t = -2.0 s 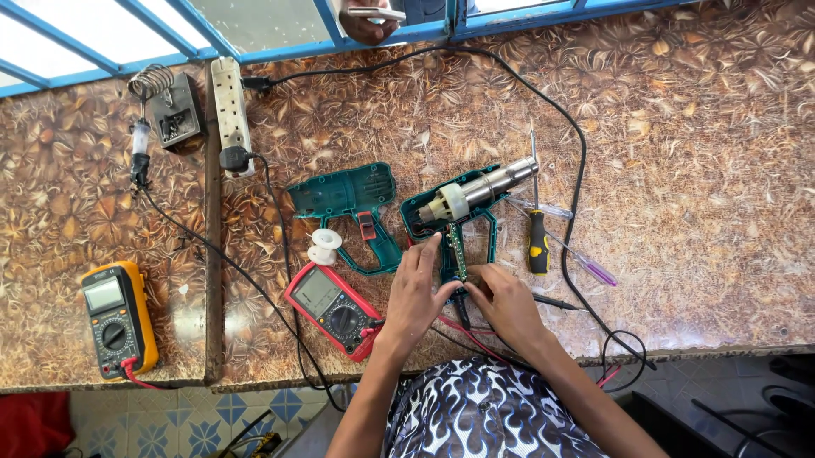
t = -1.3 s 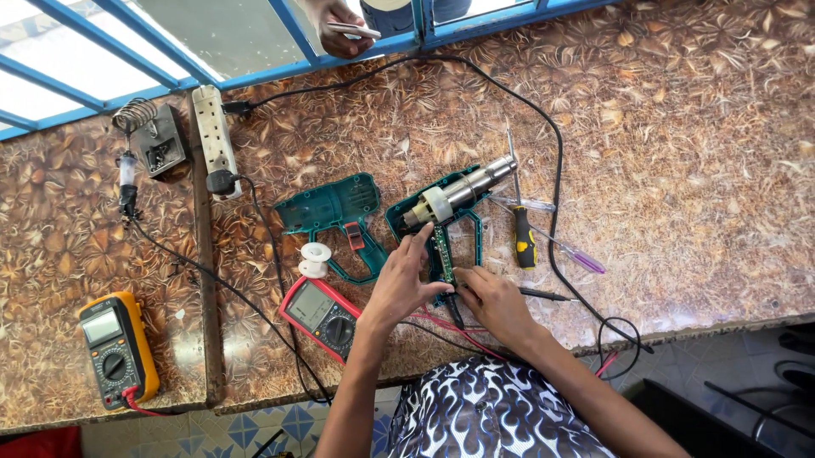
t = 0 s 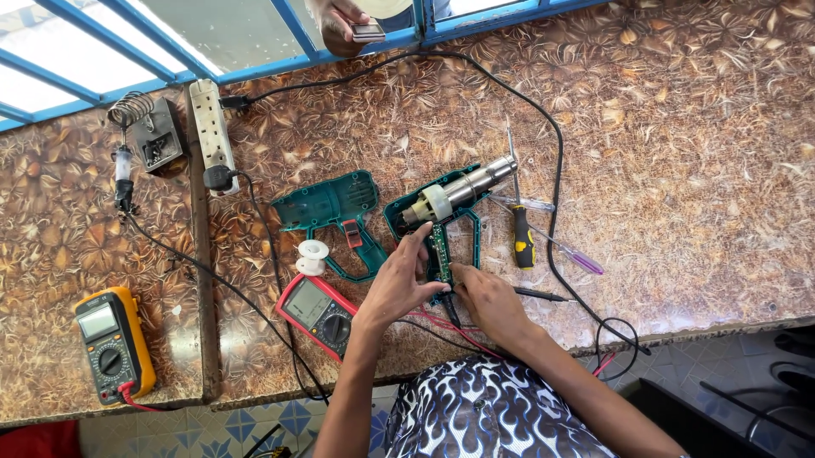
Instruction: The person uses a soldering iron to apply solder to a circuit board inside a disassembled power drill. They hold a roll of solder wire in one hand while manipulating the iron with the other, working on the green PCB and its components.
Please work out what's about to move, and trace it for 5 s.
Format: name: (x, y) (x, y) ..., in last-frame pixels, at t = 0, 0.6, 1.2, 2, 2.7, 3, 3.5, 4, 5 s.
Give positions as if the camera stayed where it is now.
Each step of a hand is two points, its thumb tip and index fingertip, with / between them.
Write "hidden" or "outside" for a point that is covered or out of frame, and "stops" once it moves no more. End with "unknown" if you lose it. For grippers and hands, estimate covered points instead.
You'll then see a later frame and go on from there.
left hand: (445, 292)/(427, 224) (445, 291)/(431, 225) (449, 292)/(430, 225) (441, 288)/(425, 223) (439, 287)/(423, 224) (421, 260)/(420, 226) (420, 269)/(419, 229) (415, 262)/(416, 224) (410, 258)/(414, 226)
right hand: (456, 289)/(452, 272) (458, 290)/(450, 274) (458, 287)/(451, 271) (451, 288)/(447, 272) (450, 277)/(447, 256) (434, 279)/(446, 242) (446, 271)/(445, 234) (455, 278)/(443, 240) (435, 315)/(442, 322)

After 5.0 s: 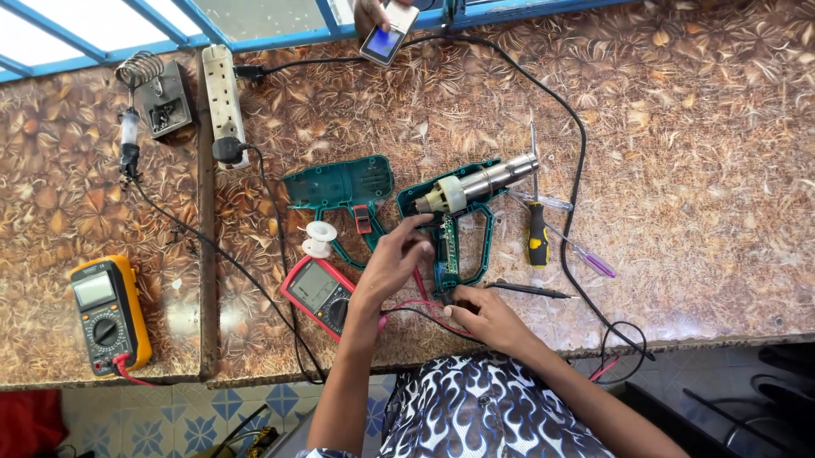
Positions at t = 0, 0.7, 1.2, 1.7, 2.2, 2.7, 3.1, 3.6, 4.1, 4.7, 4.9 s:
left hand: (426, 248)/(432, 215) (457, 287)/(454, 212) (452, 287)/(453, 215) (458, 278)/(457, 209) (454, 281)/(451, 208) (455, 282)/(465, 213) (458, 283)/(465, 212) (461, 281)/(457, 209) (450, 283)/(453, 214) (450, 285)/(452, 214) (448, 289)/(446, 219)
right hand: (447, 307)/(454, 315) (441, 312)/(453, 315) (444, 309)/(451, 313) (467, 284)/(471, 277) stops

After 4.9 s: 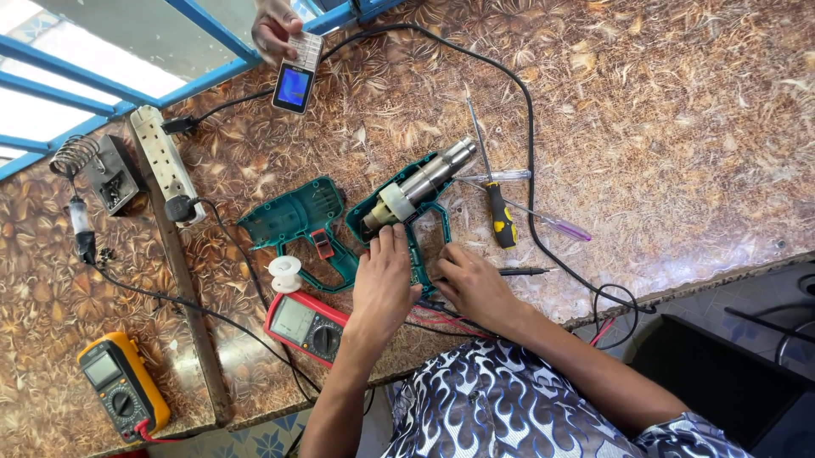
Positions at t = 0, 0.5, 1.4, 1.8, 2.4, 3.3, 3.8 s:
green circuit board: (415, 258) (416, 263) (406, 260) (404, 259) (405, 259) (401, 266) (397, 264)
left hand: (419, 294)/(398, 225) (418, 289)/(393, 229) (397, 269)/(393, 251) (399, 277)/(397, 254) (397, 277)/(396, 255) (396, 283)/(393, 259) (392, 282)/(391, 264)
right hand: (438, 286)/(442, 280) (437, 287)/(442, 280) (414, 292)/(421, 285) (416, 290)/(420, 286) (416, 287)/(416, 264) (411, 293)/(388, 234) (404, 297)/(387, 228)

